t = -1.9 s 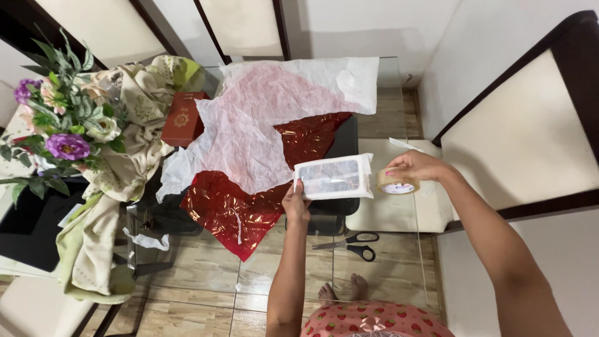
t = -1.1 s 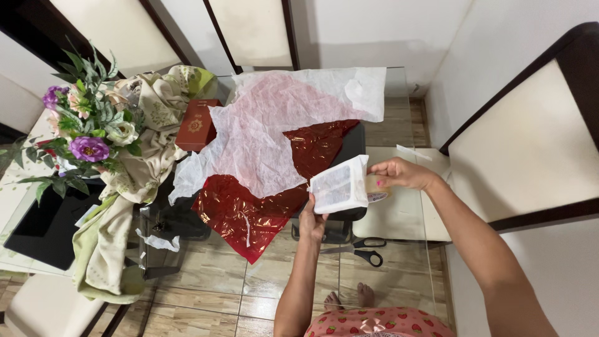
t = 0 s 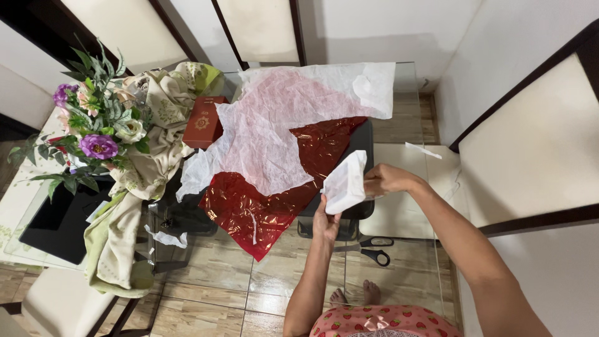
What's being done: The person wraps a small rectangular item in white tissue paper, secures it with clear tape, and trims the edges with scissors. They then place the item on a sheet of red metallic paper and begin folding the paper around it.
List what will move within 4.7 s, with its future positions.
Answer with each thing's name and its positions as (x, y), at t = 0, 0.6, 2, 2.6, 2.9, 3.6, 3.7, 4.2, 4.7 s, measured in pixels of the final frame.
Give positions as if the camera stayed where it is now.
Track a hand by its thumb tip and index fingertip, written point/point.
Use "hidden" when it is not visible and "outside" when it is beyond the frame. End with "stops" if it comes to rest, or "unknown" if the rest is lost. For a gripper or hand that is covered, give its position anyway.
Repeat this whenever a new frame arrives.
small box wrapped in white tissue: (344, 183) (335, 179) (329, 178) (334, 173) (342, 167) (355, 155) (354, 154) (366, 149) (370, 144)
roll of clear tape: (371, 190) (359, 187) (358, 193) (353, 195) (330, 189) (343, 186) (343, 186) (344, 182) (347, 182)
left hand: (321, 197)/(328, 193) (323, 199)/(329, 196) (324, 198)/(330, 193) (333, 196)/(339, 190) (333, 190)/(342, 186) (348, 183)/(363, 174) (346, 183)/(363, 173) (353, 181)/(360, 173) (344, 181)/(334, 182)
right hand: (364, 187)/(367, 190) (353, 187)/(361, 187) (365, 185)/(363, 186) (349, 183)/(353, 180) (350, 197)/(350, 172) (345, 185)/(355, 172) (346, 183)/(353, 172) (354, 174)/(357, 170) (357, 170)/(358, 165)

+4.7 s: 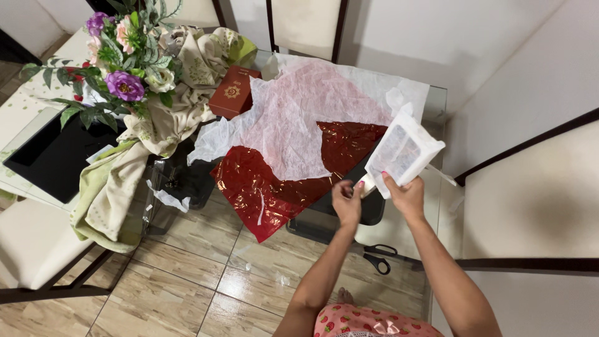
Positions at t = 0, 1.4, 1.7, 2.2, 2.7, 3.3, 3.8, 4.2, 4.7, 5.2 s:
small box wrapped in white tissue: (403, 153) (415, 158) (400, 163) (379, 176) (365, 195) (360, 202) (356, 204) (353, 208) (363, 203) (397, 179)
roll of clear tape: (365, 185) (369, 195) (374, 194) (384, 182) (389, 153) (376, 141) (368, 133) (365, 140) (364, 162) (361, 217)
left hand: (363, 184)/(351, 183) (368, 197)/(363, 205) (372, 194)/(367, 204) (377, 185)/(377, 189) (385, 159)/(386, 152) (378, 147)/(375, 137) (372, 137)/(368, 126) (371, 136)/(366, 128) (360, 163)/(369, 169) (365, 194)/(370, 195)
right hand: (385, 175)/(386, 170) (400, 179)/(403, 174) (387, 190)/(388, 185) (372, 200)/(376, 195) (361, 211)/(362, 204) (361, 224)/(361, 217) (361, 227)/(358, 216) (360, 233)/(353, 218) (367, 228)/(361, 205) (392, 205)/(388, 185)

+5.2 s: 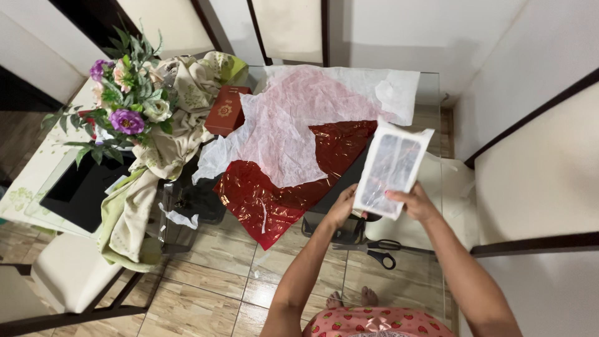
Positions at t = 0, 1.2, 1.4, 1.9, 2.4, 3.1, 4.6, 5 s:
small box wrapped in white tissue: (392, 169) (398, 158) (387, 161) (369, 178) (364, 191) (366, 183) (341, 156) (336, 153)
roll of clear tape: (359, 213) (369, 209) (363, 211) (356, 214) (356, 214) (356, 214) (379, 191) (370, 192)
left hand: (363, 188)/(370, 189) (362, 217)/(364, 220) (355, 217)/(352, 217) (353, 184)/(365, 155) (349, 191)/(353, 171) (355, 188)/(359, 167) (332, 143)/(320, 142) (331, 137)/(318, 135)
right hand: (389, 197)/(385, 177) (391, 182)/(393, 174) (383, 184)/(385, 176) (364, 197)/(365, 189) (374, 191)/(363, 185) (381, 177)/(385, 181) (378, 201)/(373, 182) (371, 199)/(370, 192)

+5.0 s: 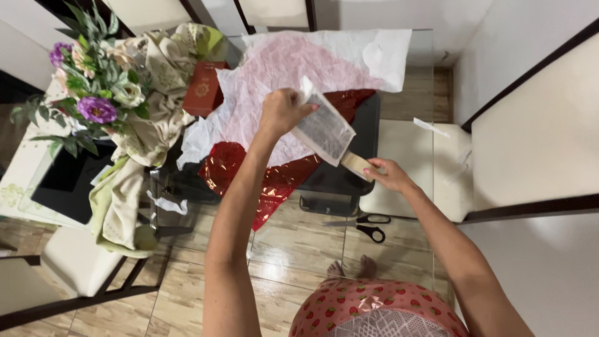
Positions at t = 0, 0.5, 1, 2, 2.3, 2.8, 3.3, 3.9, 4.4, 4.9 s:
small box wrapped in white tissue: (323, 125) (336, 121) (328, 120) (321, 126) (321, 128) (321, 126) (323, 127) (324, 125) (321, 130) (307, 122)
roll of clear tape: (358, 166) (325, 174) (325, 174) (325, 174) (325, 174) (325, 174) (325, 174) (325, 174) (325, 174) (329, 171)
black-handled scissors: (362, 225) (362, 225) (362, 229) (381, 164) (370, 159) (372, 161) (358, 154) (363, 211) (358, 210) (358, 210)
left hand: (315, 108)/(303, 107) (335, 106)/(318, 101) (330, 107)/(317, 92) (322, 119)/(322, 92) (323, 119)/(322, 92) (324, 116)/(323, 91) (327, 117)/(326, 92) (327, 116)/(325, 90) (322, 119)/(319, 92) (306, 113)/(301, 86)
right hand: (364, 171)/(363, 164) (369, 230)/(370, 209) (378, 233)/(378, 226) (401, 183)/(402, 158) (390, 178)/(391, 153) (394, 180)/(392, 152) (376, 168)/(375, 151) (388, 219)/(382, 202) (327, 155)/(327, 141) (326, 152)/(328, 146)

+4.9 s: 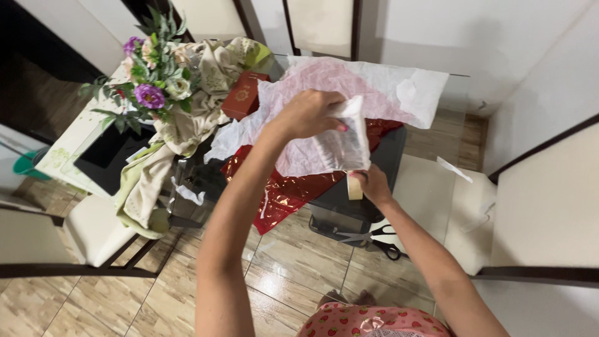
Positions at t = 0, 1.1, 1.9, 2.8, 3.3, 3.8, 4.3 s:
small box wrapped in white tissue: (343, 139) (390, 158) (375, 160) (377, 186) (370, 196) (381, 192) (374, 186)
roll of clear tape: (355, 187) (438, 251) (412, 222) (434, 251) (471, 219) (484, 209) (464, 196)
left hand: (343, 130)/(343, 106) (362, 135)/(361, 134) (343, 151)/(345, 156) (351, 175)/(351, 178) (351, 191)/(346, 198) (383, 189)/(375, 180) (459, 196)/(481, 182)
right hand: (353, 173)/(355, 168) (425, 218)/(421, 199) (398, 195)/(423, 158) (420, 222)/(424, 185) (486, 207)/(496, 194) (500, 201)/(519, 197) (467, 200)/(481, 199)

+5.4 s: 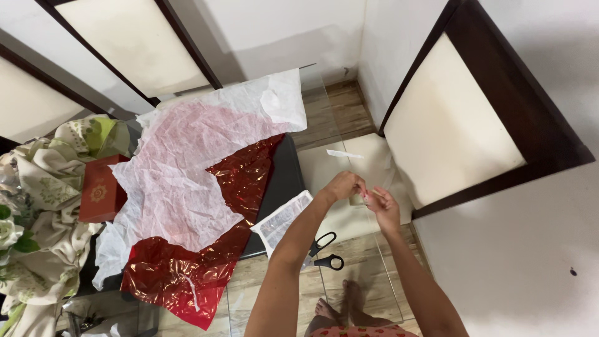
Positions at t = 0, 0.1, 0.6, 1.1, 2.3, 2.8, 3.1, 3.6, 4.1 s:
small box wrapped in white tissue: (282, 222) (282, 222) (282, 222) (282, 222) (282, 222) (286, 232) (291, 230) (283, 230) (272, 231)
roll of clear tape: (358, 198) (358, 197) (356, 202) (361, 200) (356, 217) stops
left hand: (360, 192)/(363, 192) (359, 192)/(363, 192) (360, 192)/(364, 191) (355, 197)/(356, 198) (264, 261)/(252, 253) (275, 252)/(262, 245) (276, 244)/(266, 242) (258, 240)/(244, 237) (249, 239)/(253, 233)
right hand: (369, 196)/(373, 187) (361, 202)/(366, 192) (370, 198)/(368, 195) (362, 202)/(360, 201) (342, 213)/(344, 203) (321, 213)/(320, 199) (329, 208)/(324, 199) (324, 207)/(327, 197) (317, 226)/(316, 213)

